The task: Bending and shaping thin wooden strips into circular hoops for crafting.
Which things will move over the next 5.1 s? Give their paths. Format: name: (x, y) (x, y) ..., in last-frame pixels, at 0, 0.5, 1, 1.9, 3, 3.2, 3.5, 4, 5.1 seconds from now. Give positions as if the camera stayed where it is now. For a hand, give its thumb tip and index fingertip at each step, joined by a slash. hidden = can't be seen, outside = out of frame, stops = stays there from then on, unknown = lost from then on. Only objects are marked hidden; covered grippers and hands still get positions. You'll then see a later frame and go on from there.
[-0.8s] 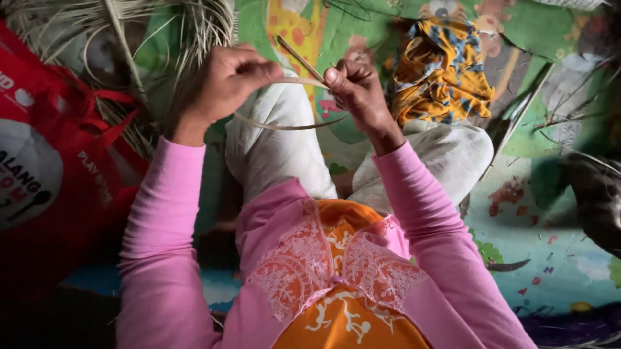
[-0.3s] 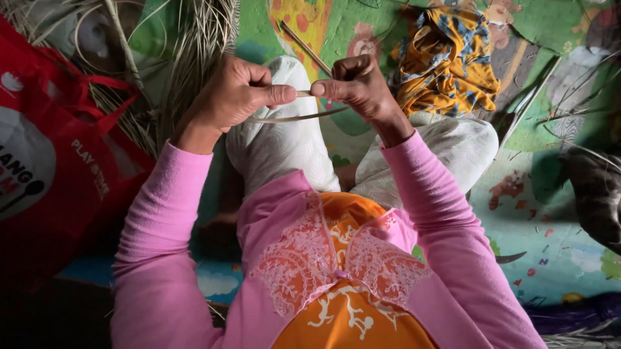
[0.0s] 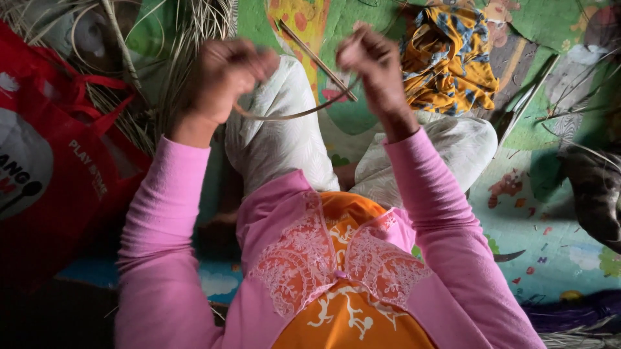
thin wooden strip hoop: (291, 116) (320, 112) (340, 89) (393, 52) (384, 56) (375, 65) (369, 65) (397, 33) (397, 33)
straight brown wooden stick: (316, 60) (316, 60) (316, 60) (316, 60) (316, 60) (316, 60) (316, 60) (375, 22) (437, 11)
left hand: (270, 56)/(247, 80) (231, 28)/(263, 40) (249, 47)/(274, 63) (312, 28)/(326, 45) (319, 5)/(321, 30) (308, 9)/(321, 21) (296, 51)/(295, 45) (327, 62)/(328, 62) (343, 67)/(341, 65)
right hand: (350, 50)/(345, 55) (370, 50)/(382, 22) (366, 69)/(386, 24) (456, 58)/(439, 63) (421, 77)/(410, 85) (420, 90)/(415, 95) (417, 71)/(411, 78) (398, 94)/(430, 90) (361, 87)/(359, 90)

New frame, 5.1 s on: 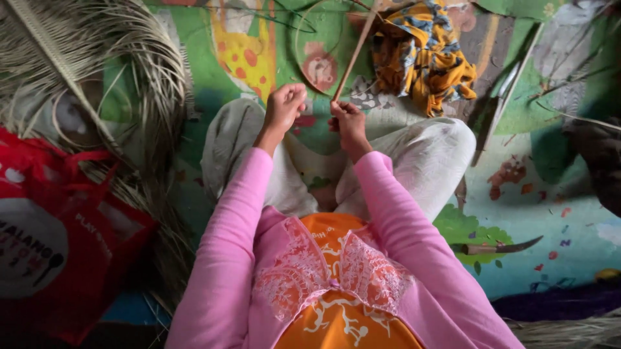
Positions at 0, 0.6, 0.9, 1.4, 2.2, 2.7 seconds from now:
straight brown wooden stick: (356, 52) (344, 43) (347, 36) (362, 62) (274, 16) (272, 30)
long pale bamboo strips: (510, 87) (510, 87) (510, 87) (508, 94) (552, 113) (540, 130)
left hand: (305, 91)/(304, 89) (299, 98)/(298, 94) (322, 104)/(325, 89) (328, 121)/(326, 119) (320, 119)/(316, 112) (289, 101)/(293, 100)
right hand: (332, 102)/(332, 104) (329, 101)/(330, 100) (357, 113)/(360, 108) (488, 140)/(499, 140) (480, 150)/(494, 157) (490, 156)/(496, 158)

